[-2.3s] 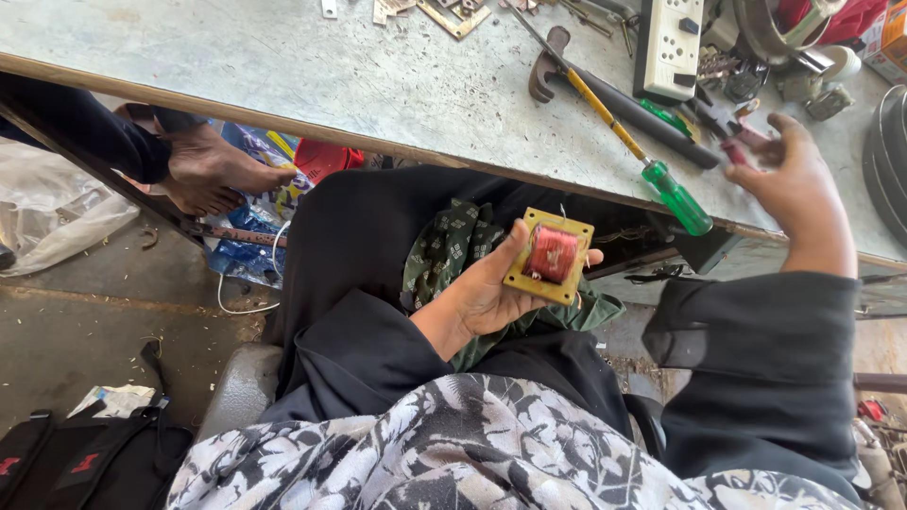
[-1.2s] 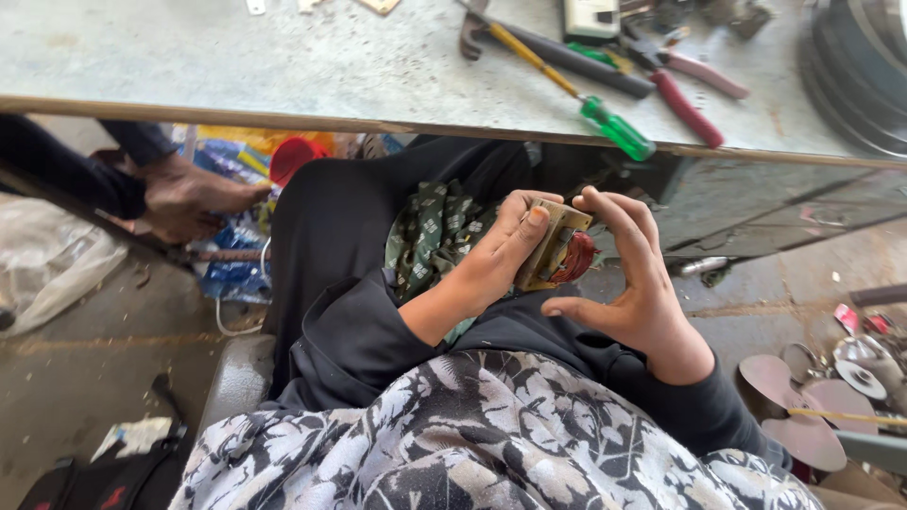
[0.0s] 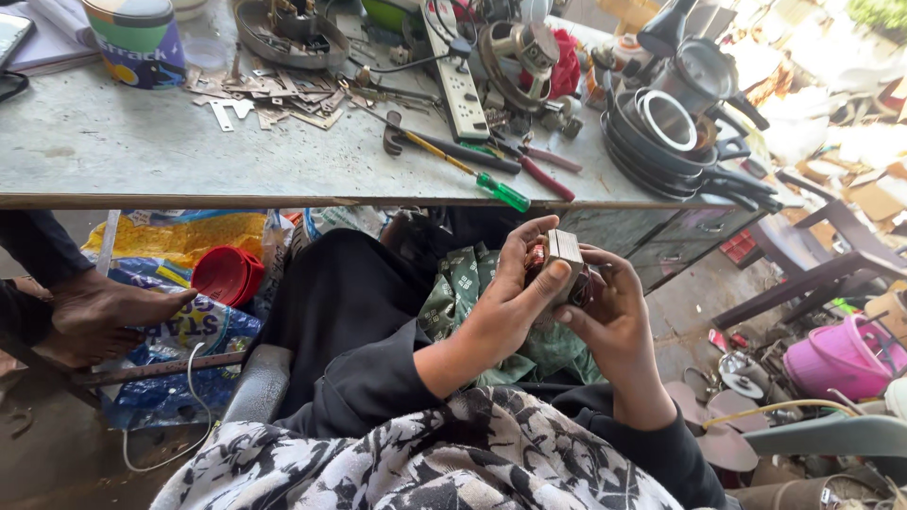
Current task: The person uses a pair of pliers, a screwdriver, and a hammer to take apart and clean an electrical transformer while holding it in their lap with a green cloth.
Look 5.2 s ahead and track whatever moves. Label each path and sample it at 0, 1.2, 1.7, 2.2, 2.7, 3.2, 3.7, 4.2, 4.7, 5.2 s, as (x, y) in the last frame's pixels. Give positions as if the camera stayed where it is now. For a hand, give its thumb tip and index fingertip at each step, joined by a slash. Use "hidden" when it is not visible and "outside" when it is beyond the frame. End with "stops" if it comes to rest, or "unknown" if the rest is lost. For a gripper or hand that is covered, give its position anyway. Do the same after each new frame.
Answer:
small transformer with copper coil: (560, 265) (372, 153) (369, 155) (369, 161) stops
long screwdriver with green handle and yellow shaft: (461, 166) (461, 166) (461, 166) (461, 166) (461, 166) (461, 166) (478, 116) (445, 126) stops
left hand: (561, 268)/(553, 219) (368, 170)/(377, 120) (361, 160)/(343, 115) (391, 186)/(349, 118) (386, 186)/(359, 123) (389, 190)/(359, 127) (387, 193)/(356, 126) (384, 191)/(351, 129) (385, 187)/(354, 126) (386, 195)/(359, 125)
right hand: (560, 313)/(586, 252) (389, 163)/(393, 132) (398, 181)/(397, 152) (407, 172)/(400, 157) (418, 162)/(403, 150) (424, 156)/(424, 128) (480, 121)/(479, 106) (444, 141)/(444, 124) (460, 141)/(458, 125) (455, 127)/(452, 118)

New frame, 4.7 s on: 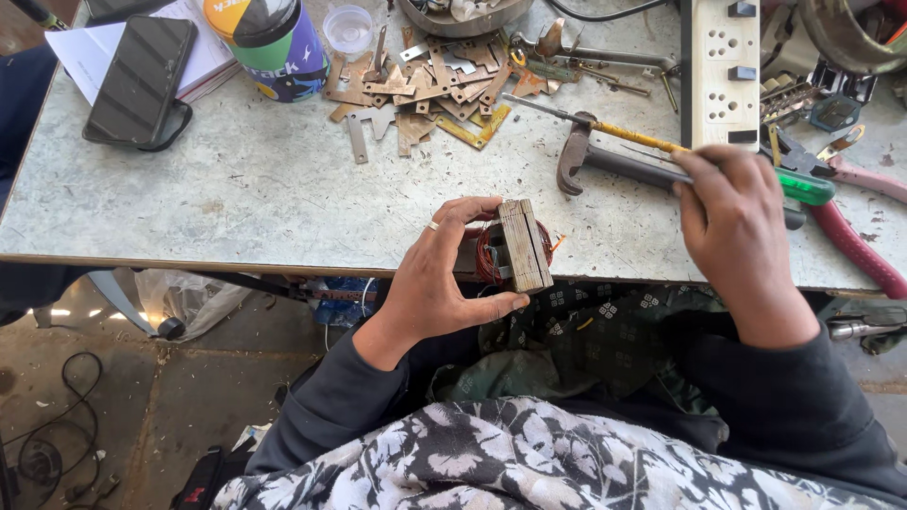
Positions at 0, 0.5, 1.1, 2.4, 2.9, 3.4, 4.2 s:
long screwdriver with green handle and yellow shaft: (669, 147) (665, 142) (637, 263) (583, 450) (619, 387) (599, 318) (645, 250)
left hand: (523, 302)/(494, 204) (524, 308)/(502, 199) (573, 373)/(607, 357) unknown
right hand: (676, 187)/(681, 158) (676, 157)/(673, 139) (664, 327)/(650, 281) (666, 195)/(664, 159) (519, 314)/(528, 188) (518, 310)/(530, 190) (554, 313)/(581, 182)

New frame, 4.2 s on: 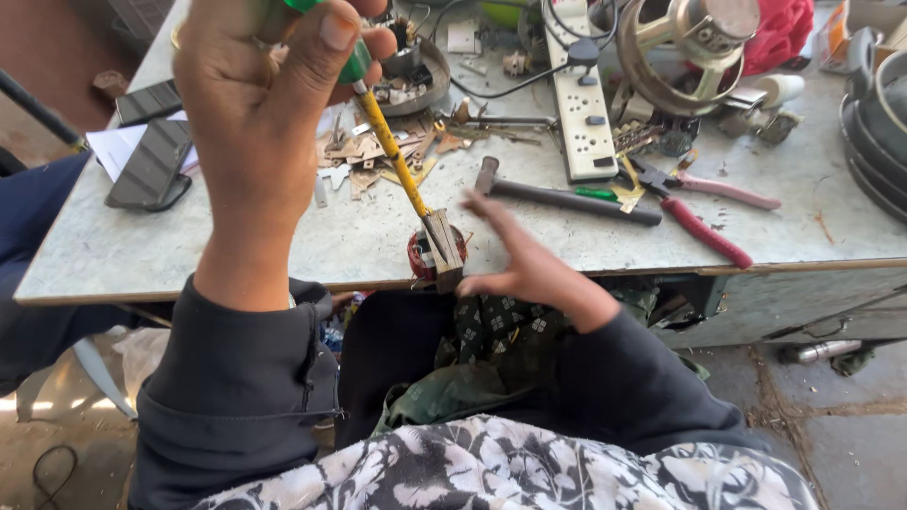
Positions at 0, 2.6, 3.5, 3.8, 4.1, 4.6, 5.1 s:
small transformer with copper coil: (438, 251) (436, 278) hidden hidden hidden (457, 369) (410, 336)
long screwdriver with green handle and yellow shaft: (384, 139) (431, 153) (497, 272) (618, 192) (639, 204) (761, 196) (777, 185)
left hand: (336, 42)/(348, 21) (408, 49)/(412, 33) (479, 316)/(425, 246) (459, 377)/(461, 357) (458, 402)/(448, 364) (462, 398)/(450, 348) (450, 389)/(411, 307)
right hand: (466, 296)/(469, 192) (645, 16)/outside (487, 298)/(469, 276) (605, 219)/(602, 210) (633, 220)/(631, 202) (749, 221)/(742, 206) (806, 202)/(770, 172)

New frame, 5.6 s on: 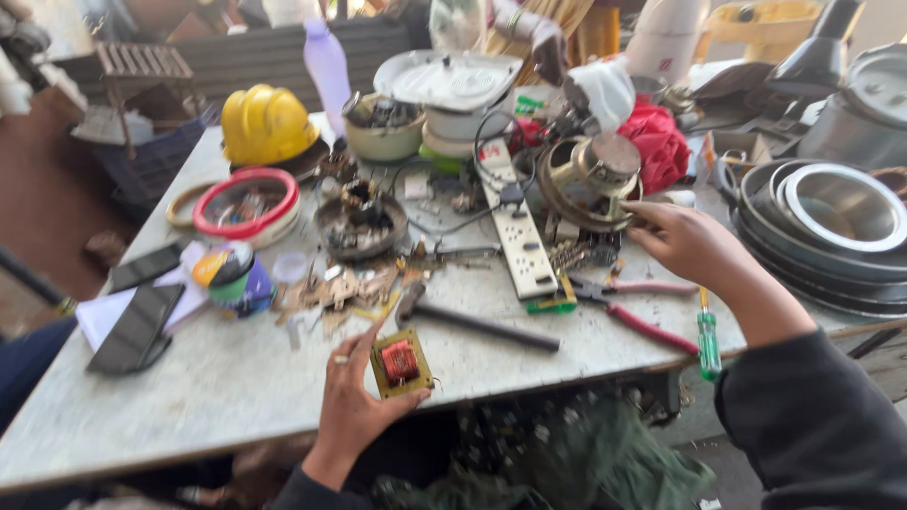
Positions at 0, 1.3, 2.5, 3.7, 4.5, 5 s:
small transformer with copper coil: (401, 364) (396, 372) (405, 363) (391, 360) (394, 390) (398, 396)
small knife with green and yellow handle: hidden hidden hidden hidden (474, 433) (471, 410)
left hand: (426, 396)/(378, 323) (401, 371)/(387, 329) (388, 369)/(381, 354) (426, 395)/(360, 317) (385, 375)/(379, 343) (384, 367)/(404, 363)
right hand: (633, 235)/(627, 206) (535, 138)/(528, 146) (558, 98)/(573, 74) (561, 186)/(536, 183) (478, 455)/(456, 403) (498, 446)/(472, 403)

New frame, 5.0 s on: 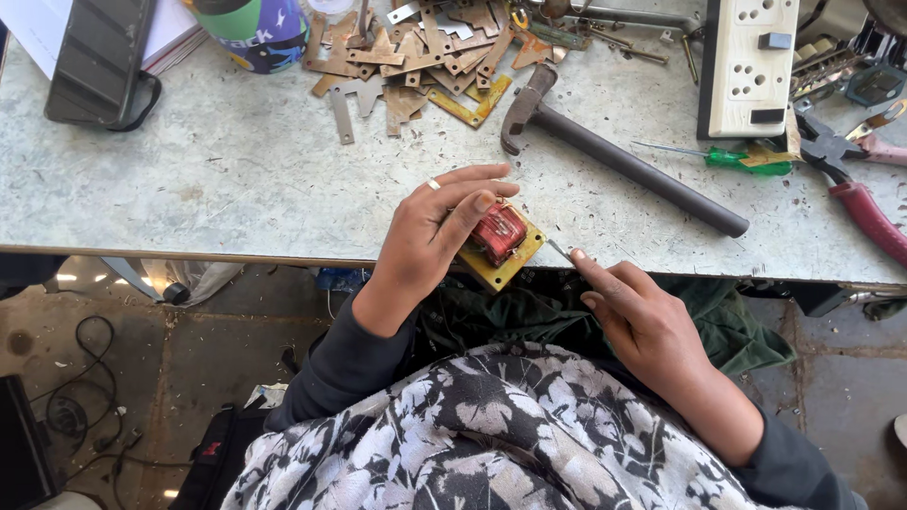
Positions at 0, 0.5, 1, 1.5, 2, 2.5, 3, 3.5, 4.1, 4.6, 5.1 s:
small transformer with copper coil: (496, 238) (493, 237) (493, 227) (482, 226) (483, 225) (496, 229) (503, 231) stops
small knife with green and yellow handle: (570, 258) (566, 265) (551, 276) (542, 274) (523, 282) (518, 279) (591, 267) (556, 213) (639, 155) (577, 243) (563, 261)
left hand: (487, 199)/(508, 192) (510, 236)/(513, 199) (507, 218)/(508, 190) (474, 200)/(501, 206) (474, 197)/(501, 203) (505, 232)/(512, 217) (512, 225)/(517, 184) (521, 225)/(506, 180) (500, 225)/(498, 179) (535, 254)/(513, 183) (539, 247)/(512, 198)
right hand: (591, 305)/(575, 252) (591, 311)/(571, 257) (597, 322)/(563, 269) (583, 323)/(554, 268) (568, 328)/(536, 275) (575, 331)/(524, 275) (563, 310)/(591, 254) (543, 244)/(545, 238) (625, 179)/(612, 146) (610, 291)/(591, 241) (605, 307)/(578, 262)

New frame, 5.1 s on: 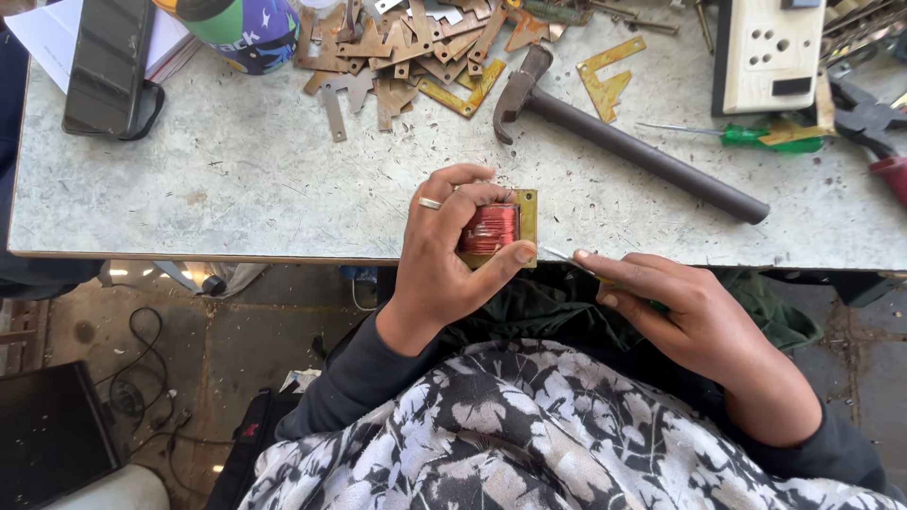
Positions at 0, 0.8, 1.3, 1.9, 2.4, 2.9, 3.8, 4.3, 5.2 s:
small transformer with copper coil: (496, 228) (497, 225) (512, 221) (515, 223) (514, 223) (515, 226) (517, 224) (522, 216) (532, 224)
small knife with green and yellow handle: (564, 256) (566, 275) (560, 252) (561, 224) (565, 221) (567, 242) (584, 235) (594, 231) (564, 280)
left hand: (531, 245)/(501, 194) (533, 248)/(482, 174) (541, 271)/(492, 182) (538, 257)/(493, 185) (539, 254)/(492, 184) (546, 257)/(496, 186) (545, 255)/(493, 181) (525, 273)/(477, 161) (550, 290)/(477, 156)
right hand: (610, 303)/(579, 257) (609, 326)/(581, 269) (597, 314)/(567, 252) (608, 310)/(575, 228) (601, 295)/(583, 229) (604, 315)/(578, 239) (591, 270)/(576, 208) (615, 294)/(605, 231) (629, 344)/(576, 278)

